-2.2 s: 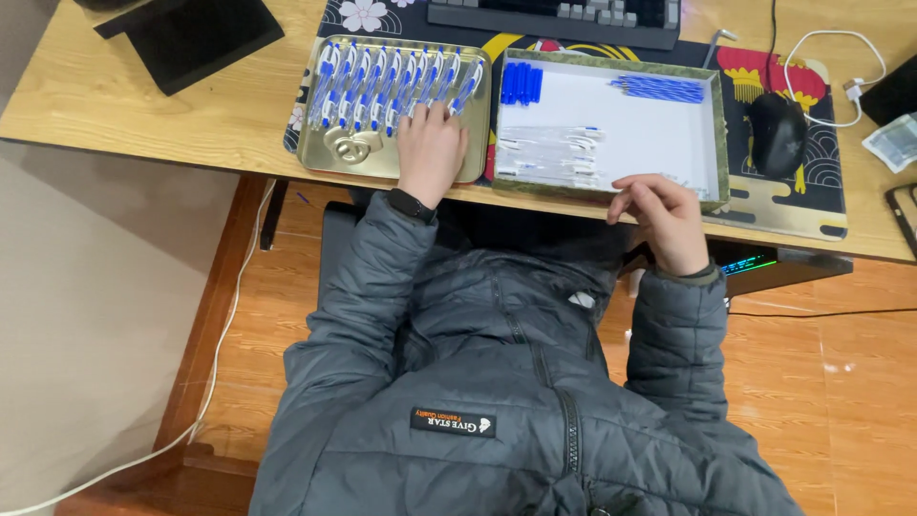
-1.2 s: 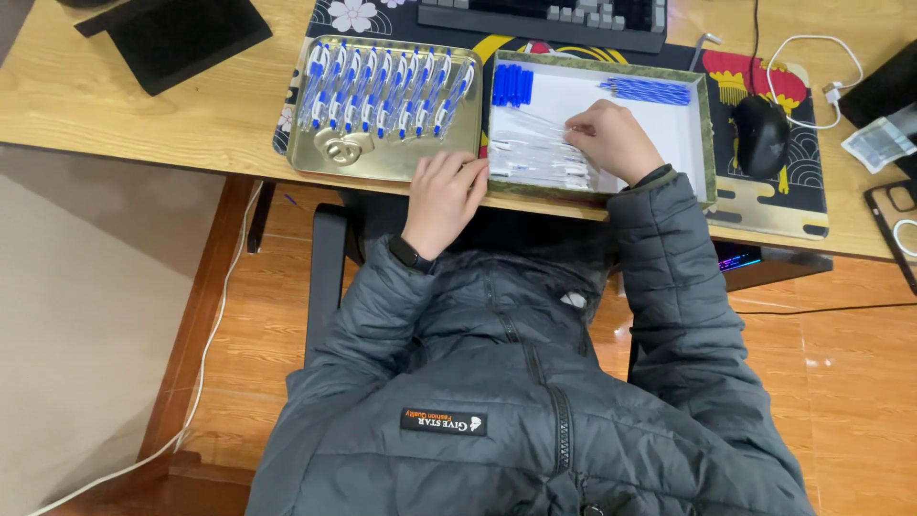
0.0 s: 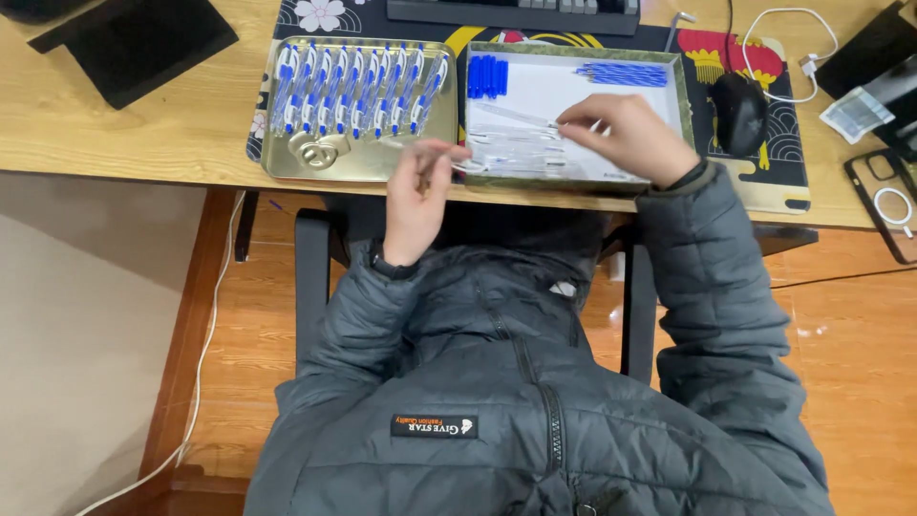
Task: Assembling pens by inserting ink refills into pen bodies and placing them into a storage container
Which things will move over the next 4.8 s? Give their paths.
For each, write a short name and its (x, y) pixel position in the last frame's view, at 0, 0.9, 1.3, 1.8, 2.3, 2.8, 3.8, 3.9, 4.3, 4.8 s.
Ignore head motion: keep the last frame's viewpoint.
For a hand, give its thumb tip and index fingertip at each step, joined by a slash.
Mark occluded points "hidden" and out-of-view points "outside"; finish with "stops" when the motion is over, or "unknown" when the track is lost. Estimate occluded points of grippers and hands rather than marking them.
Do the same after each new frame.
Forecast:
clear pen barrel with white clip: (427, 155) (435, 131) (440, 145) (479, 194) (497, 203) (495, 206) (496, 211) (495, 207) (510, 204) (508, 197)
left hand: (446, 160)/(449, 151) (431, 151)/(433, 138) (444, 155)/(440, 137) (502, 199)/(493, 185) (519, 208)/(516, 199) (513, 208)/(512, 204) (516, 210)/(510, 212) (519, 211)/(522, 186) (513, 210)/(526, 184) (509, 203)/(520, 175)
right hand: (561, 133)/(558, 124) (645, 170)/(650, 162) (643, 163)/(654, 166) (582, 165)/(593, 152) (531, 208)/(534, 199) (546, 186)/(532, 173) (525, 208)/(515, 205) (529, 202)/(524, 193) (533, 193)/(530, 187) (537, 189)/(534, 181)

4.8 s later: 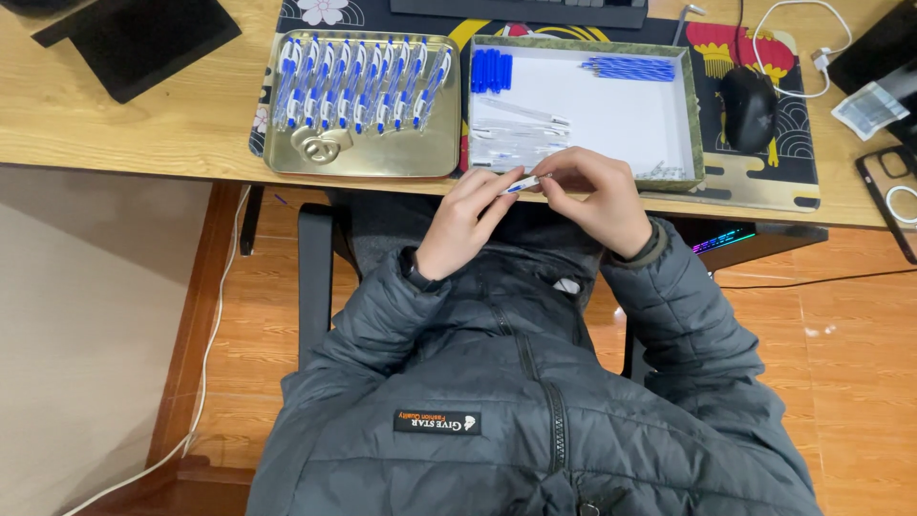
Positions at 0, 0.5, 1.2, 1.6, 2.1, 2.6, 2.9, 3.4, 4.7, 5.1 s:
clear pen barrel with white clip: (512, 189) (500, 182) (502, 185) (497, 177) (475, 174) (476, 188) (478, 187) (476, 186) (439, 151) (425, 145)
blue ink refill: hidden hidden hidden (614, 51) (561, 132) (543, 163) (539, 168) (527, 168) hidden hidden
left hand: (512, 196)/(524, 167) (505, 190)/(516, 168) (507, 194)/(517, 174) (501, 190)/(514, 156) (485, 179)/(493, 160) (501, 189)/(503, 177) (499, 187)/(502, 178) (496, 183)/(499, 175) (454, 152)/(456, 124) (438, 142)/(442, 121)
right hand: (542, 181)/(538, 173) (572, 120)/(566, 112) (636, 70)/(648, 73) (624, 71)/(626, 65) (576, 131)/(576, 133) (560, 157)/(551, 153) (552, 165)/(544, 163) (545, 164)/(538, 162) (596, 4)/(595, 0) (586, 6)/outside

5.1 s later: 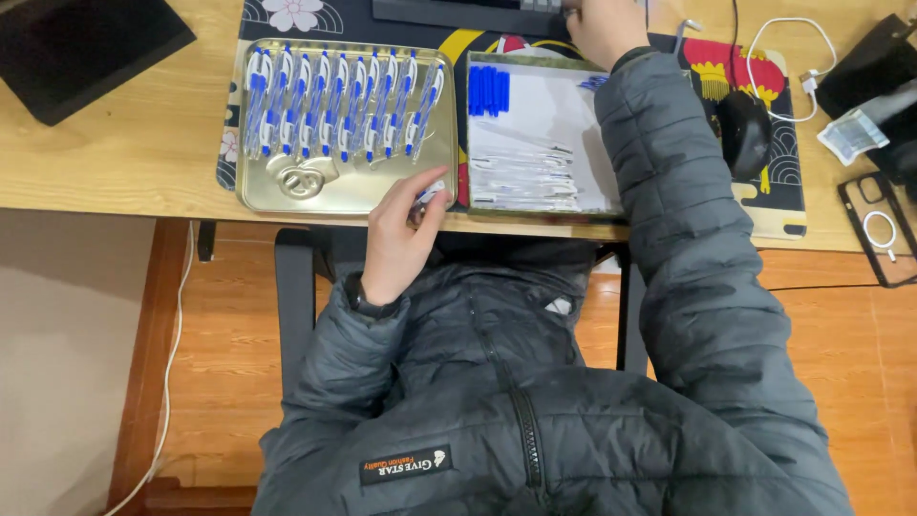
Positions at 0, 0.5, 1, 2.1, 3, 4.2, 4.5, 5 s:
clear pen barrel with white clip: (427, 196) (435, 219) (451, 227) (464, 231) (472, 239) (504, 272) stops
blue pen plunger: hidden hidden hidden (518, 89) (543, 93) (554, 261) (552, 254) (548, 256)
left hand: (442, 194)/(445, 170) (456, 209)/(468, 196) (472, 222)/(483, 207) (483, 231)/(493, 214) (494, 236)/(503, 222) (531, 268)/(539, 255) stops
right hand: (582, 20)/(574, 2) (520, 83)/(514, 91) (531, 31)/(546, 50) (534, 110)/(532, 107) (544, 111)/(541, 82) (543, 259)/(543, 250) (554, 253)/(548, 244) (546, 256)/(542, 248)

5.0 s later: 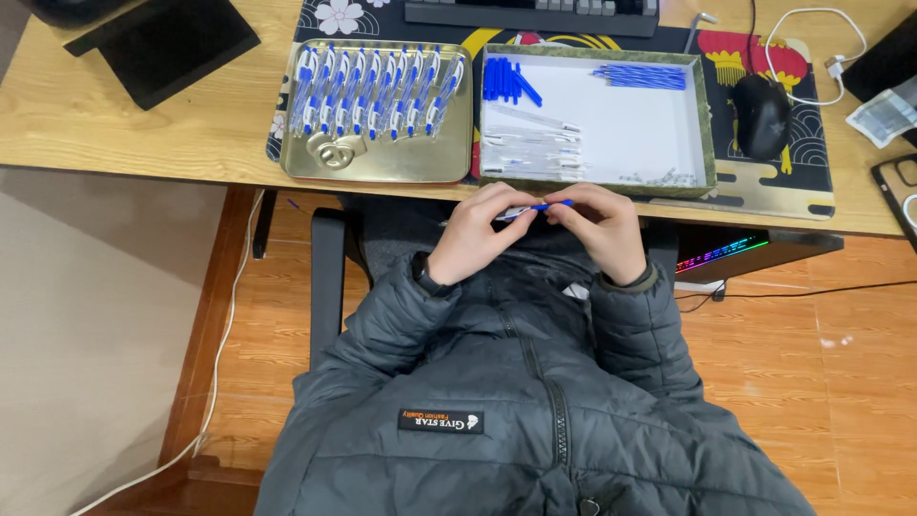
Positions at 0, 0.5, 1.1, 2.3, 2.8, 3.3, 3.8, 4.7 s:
clear pen barrel with white clip: (510, 214) (509, 212) (512, 214) (530, 223) (531, 216) (515, 198) (322, 59) (301, 74)
left hand: (534, 211)/(539, 200) (532, 212)/(539, 201) (538, 220)/(537, 177) (529, 221)/(539, 216) (530, 215)/(539, 203) (519, 202)/(530, 187) (326, 70)/(321, 45) (422, 138)/(432, 126)
right hand: (550, 205)/(546, 198) (544, 207)/(543, 198) (540, 213)/(536, 206) (555, 233)/(545, 229) (583, 208)/(543, 201) (585, 196)/(552, 185) (578, 194)/(560, 197) (587, 227)/(604, 222)

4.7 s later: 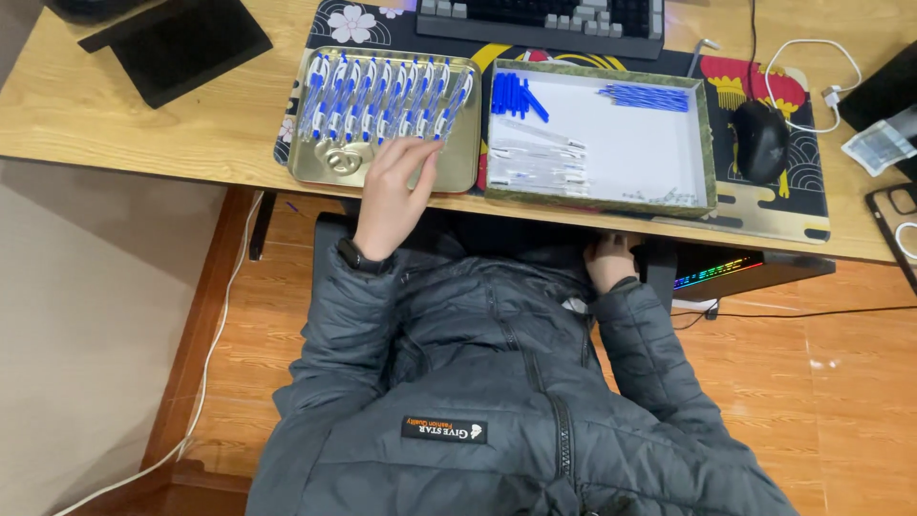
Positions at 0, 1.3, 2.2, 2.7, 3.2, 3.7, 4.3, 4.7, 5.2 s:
clear pen barrel with white clip: (545, 136) (538, 135) (491, 185) (496, 184) (504, 187) (504, 188) (502, 189) (502, 193) (512, 204)
left hand: (432, 157)/(443, 146) (454, 177)/(463, 164) (498, 191)/(496, 177) (503, 198)/(503, 179) (506, 198)/(512, 183) (507, 197)/(509, 181) (504, 198)/(508, 183) (506, 200)/(510, 184) (515, 209)/(519, 199)
right hand: (586, 246)/(603, 242) (565, 139)/(568, 142) (635, 162)/(643, 142) (665, 195)/(663, 190) (654, 183)/(661, 182) (664, 180)/(664, 180) (666, 190)/(665, 184) (663, 195)/(659, 190) (599, 184)/(592, 167)

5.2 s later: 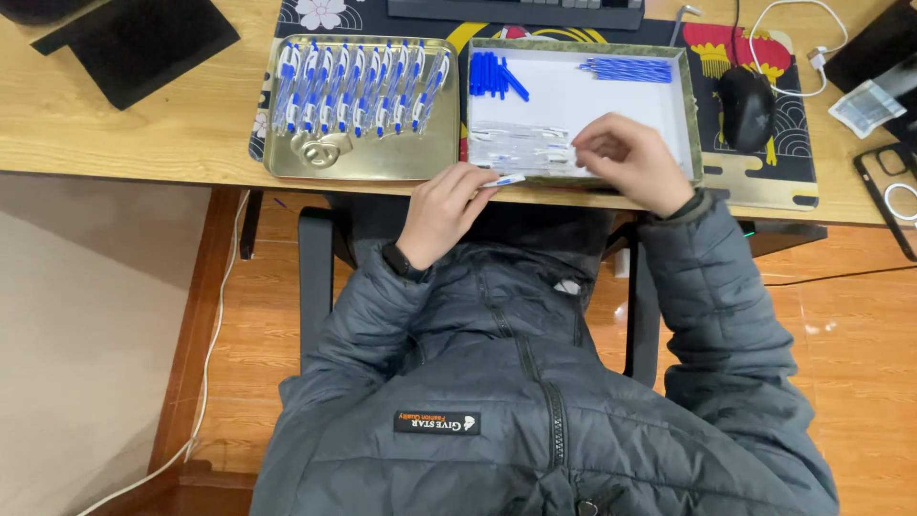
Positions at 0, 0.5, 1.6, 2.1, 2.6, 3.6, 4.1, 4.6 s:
clear pen barrel with white clip: (491, 183) (499, 190) (491, 182) (484, 185) (477, 172) (470, 182) (472, 183) (459, 173)
blue ink refill: hidden hidden hidden hidden (579, 80) (527, 159) (514, 165) hidden
left hand: (494, 188)/(498, 178) (498, 192)/(503, 185) (493, 192)/(494, 175) (490, 192)/(489, 181) (475, 185)/(489, 156) (485, 183)/(494, 170) (487, 185)/(493, 169) (475, 174)/(476, 158)
right hand: (580, 158)/(572, 140) (531, 184)/(525, 171) (603, 88)/(604, 66) (636, 68)/(642, 70) (597, 77)/(593, 81) (538, 153)/(529, 152) (522, 165)/(509, 159) (530, 137)/(529, 132)

